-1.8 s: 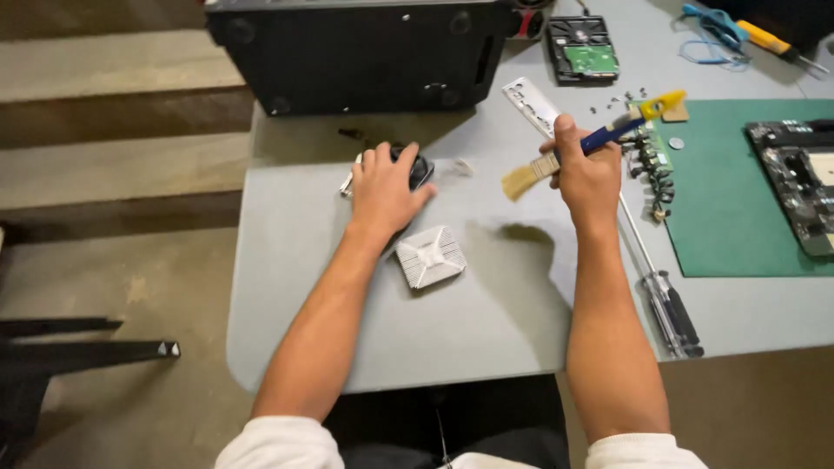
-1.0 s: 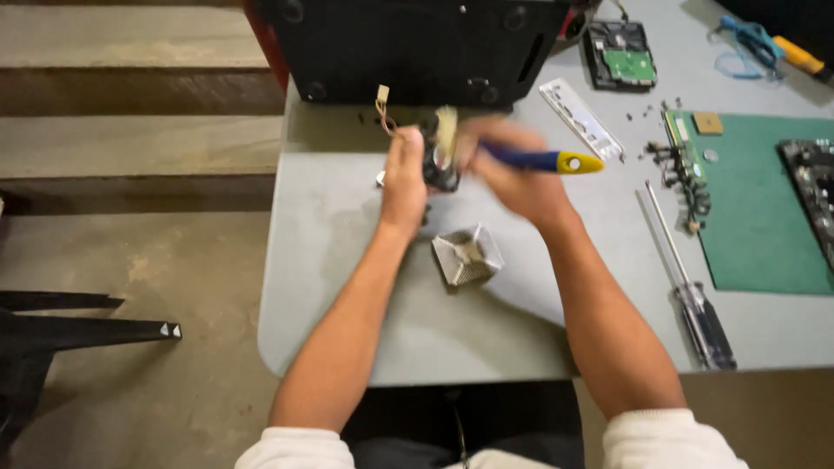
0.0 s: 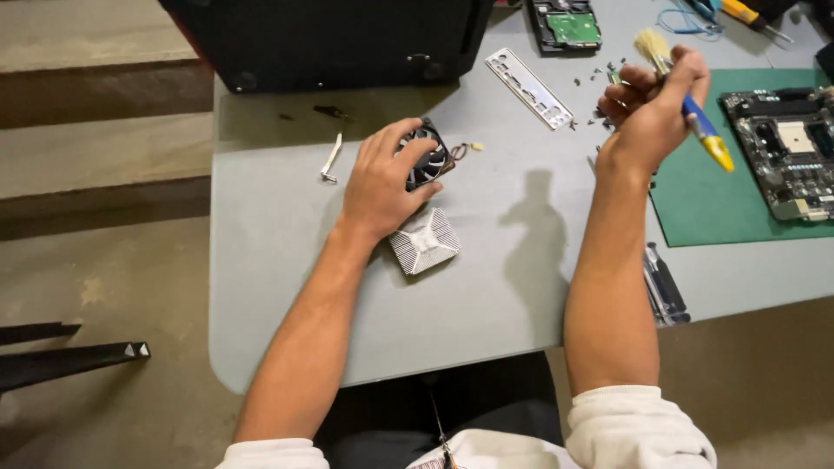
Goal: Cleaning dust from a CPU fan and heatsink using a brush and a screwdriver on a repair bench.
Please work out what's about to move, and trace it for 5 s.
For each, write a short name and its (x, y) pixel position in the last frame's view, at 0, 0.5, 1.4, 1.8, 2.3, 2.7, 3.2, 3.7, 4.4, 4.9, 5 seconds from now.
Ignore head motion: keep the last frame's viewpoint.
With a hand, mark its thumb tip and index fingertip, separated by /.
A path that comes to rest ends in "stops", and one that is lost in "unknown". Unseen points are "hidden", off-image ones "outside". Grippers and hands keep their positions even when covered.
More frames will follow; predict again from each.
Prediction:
blue and yellow paintbrush: (687, 104) (490, 132) (484, 130) (524, 108) (546, 104) (581, 96) (603, 95) (605, 92) (548, 113) (456, 168) (461, 163)
black CPU fan: (421, 155) (436, 143) (468, 130) (495, 104) (521, 103) (553, 91) (574, 89) (577, 85) (462, 128) (364, 151) (375, 165)
left hand: (439, 188)/(433, 147) (467, 181)/(406, 101) (432, 180)/(421, 138) (312, 104)/(321, 95) (285, 135)/(282, 129) (271, 130)/(273, 126) (478, 127)/(480, 125) (442, 127)/(434, 119) (457, 139)/(435, 106) (354, 126)/(349, 136) (358, 127)/(362, 141)
right hand: (698, 59)/(674, 53) (457, 117)/(432, 126) (452, 146)/(475, 112) (492, 102)/(504, 95) (516, 101)/(531, 90) (556, 76)/(563, 77) (583, 66)/(583, 78) (586, 63)/(583, 75) (490, 91)/(471, 104) (408, 154)/(403, 144) (410, 144)/(399, 133)

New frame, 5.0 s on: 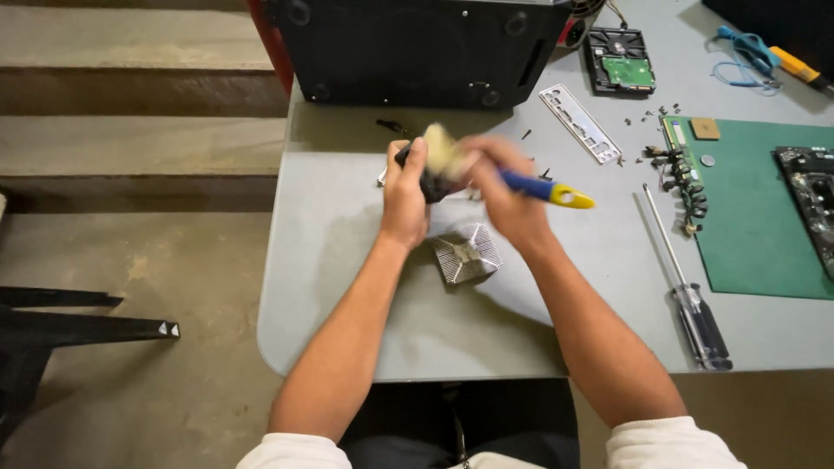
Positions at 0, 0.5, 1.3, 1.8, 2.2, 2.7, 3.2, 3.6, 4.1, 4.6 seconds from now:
blue and yellow paintbrush: (511, 180) (524, 183) (533, 168) (523, 175) (517, 172) (505, 191) (521, 175) (522, 179) (489, 14) (398, 3)
black CPU fan: (427, 175) (434, 167) (429, 166) (433, 173) (428, 171) (436, 175) (433, 172) (435, 173) (406, 173) (414, 175)
black computer case: (414, 50) (414, 50) (414, 50) (414, 50) (414, 50) (414, 50) (414, 50) (414, 50) (414, 44) (423, 8)
left hand: (417, 139)/(418, 152) (400, 143)/(414, 138) (397, 144)/(413, 142) (400, 147)/(418, 146) (390, 146)/(415, 154) (408, 151)/(425, 151) (399, 147)/(418, 145) (401, 142)/(409, 142) (405, 144)/(392, 158) (410, 146)/(399, 158)
right hand: (466, 157)/(457, 146) (465, 186)/(457, 178) (487, 161)/(473, 167) (457, 189)/(472, 186) (458, 181)/(466, 173) (447, 190)/(452, 174) (447, 180)/(445, 187) (446, 178)/(449, 180) outside (348, 9)/outside

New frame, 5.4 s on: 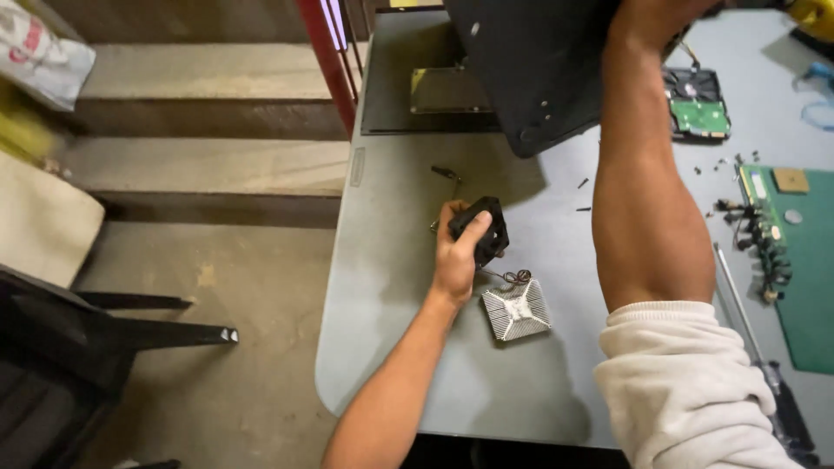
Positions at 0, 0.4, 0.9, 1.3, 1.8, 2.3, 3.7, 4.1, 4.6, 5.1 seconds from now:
blue and yellow paintbrush: (646, 64) (784, 62) (820, 103) (810, 92) (806, 105) (546, 242) outside (655, 321) (535, 210) (537, 218)
black CPU fan: (481, 232) (486, 237) (481, 229) (478, 235) (477, 231) (465, 217) (462, 216) (470, 214) (463, 221) (466, 224)
black computer case: (547, 63) (542, 71) (571, 102) (588, 103) (576, 116) stops
left hand: (489, 211)/(478, 210) (495, 223)/(485, 218) (486, 207)/(483, 206) (474, 211)/(473, 214) (445, 203)/(468, 211) (427, 195)/(451, 191) (417, 188)/(455, 191) (432, 178)/(460, 188) (450, 185)/(453, 202) (447, 183)/(454, 203)
right hand: (485, 25)/(523, 10) (619, 173)/(636, 161) (678, 226)/(674, 214) (719, 87)/(695, 88) (784, 113)/(732, 111) (500, 234)/(496, 222) outside (621, 333)/(615, 335) (500, 212)/(489, 193) (507, 216)/(499, 197)

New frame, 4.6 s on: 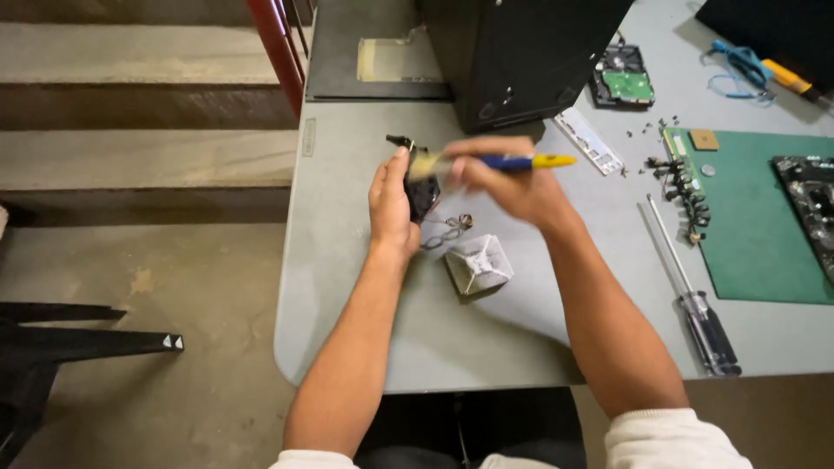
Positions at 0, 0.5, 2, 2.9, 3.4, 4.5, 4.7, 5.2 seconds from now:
blue and yellow paintbrush: (490, 163) (492, 169) (502, 200) (497, 208) (481, 216) (483, 215) (482, 221) (484, 224)
left hand: (406, 149)/(410, 168) (403, 144)/(411, 165) (371, 156)/(393, 167) (395, 156)/(418, 170) (396, 158)/(416, 167) (378, 153)/(397, 165) (379, 152)/(398, 163) (383, 160)/(398, 172)
right hand: (457, 166)/(445, 150) (464, 168)/(455, 152) (466, 202)/(451, 180) (449, 200)/(439, 188) (428, 205)/(425, 199) (428, 216)/(424, 203) (427, 215)/(419, 202) (435, 215)/(425, 210)

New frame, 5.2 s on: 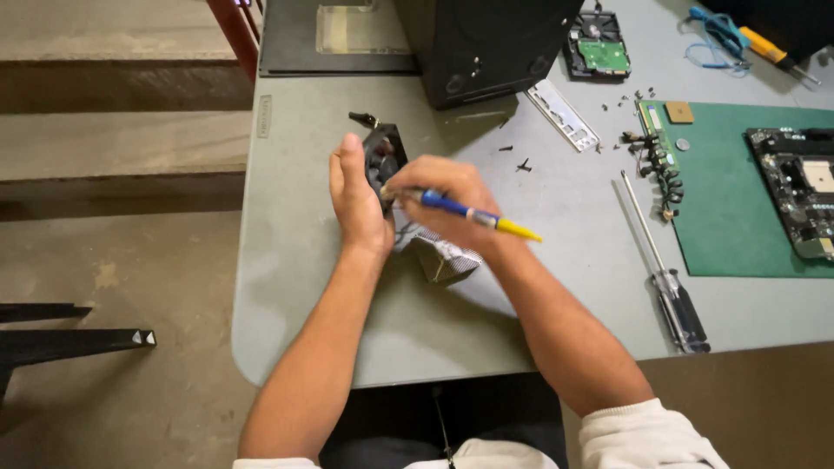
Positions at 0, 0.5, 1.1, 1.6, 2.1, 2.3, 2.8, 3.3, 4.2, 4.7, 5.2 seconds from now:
blue and yellow paintbrush: (453, 207) (463, 195) (466, 180) (499, 161) (503, 188) (501, 184) (514, 191) (523, 156) (515, 172) (467, 203) (478, 198)
black CPU fan: (383, 165) (383, 165) (382, 162) (392, 166) (401, 174) (411, 180) (415, 186) (417, 177) (421, 178) (383, 188) (414, 163)
left hand: (345, 141)/(363, 153) (341, 144)/(349, 150) (362, 147)/(349, 158) (356, 150)/(355, 158) (368, 153)/(372, 161) (389, 156)/(386, 163) (395, 155)/(391, 162) (404, 157)/(395, 161) (406, 149)/(412, 158) (316, 149)/(362, 163) (414, 161)/(387, 129)
right hand: (402, 199)/(390, 194) (403, 189)/(404, 177) (418, 174)/(414, 179) (423, 169)/(420, 183) (435, 161)/(431, 157) (440, 162)/(437, 158) (432, 157)/(446, 144) (446, 144)/(445, 142) (444, 145)/(444, 136) (408, 168)/(394, 160) (435, 150)/(431, 128)

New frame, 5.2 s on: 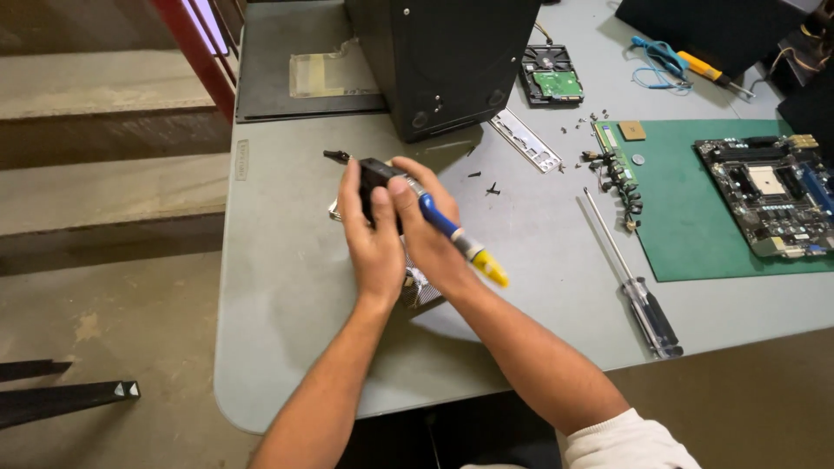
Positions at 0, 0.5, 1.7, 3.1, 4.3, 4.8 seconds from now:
blue and yellow paintbrush: (443, 221) (456, 213) (450, 188) (455, 197) (451, 208) (429, 234)
black CPU fan: (380, 193) (370, 205) (380, 207) (359, 202) (352, 200) (366, 205)
left hand: (380, 191)/(354, 163) (342, 191)/(356, 169) (364, 180)/(371, 192) (325, 178)/(333, 174) (314, 175)/(330, 174) (342, 182)/(354, 204)
right hand: (398, 180)/(394, 160) (419, 175)/(379, 165) (407, 197)/(403, 178) (401, 189)/(399, 185) (389, 224)/(381, 198) (381, 233)/(366, 227)

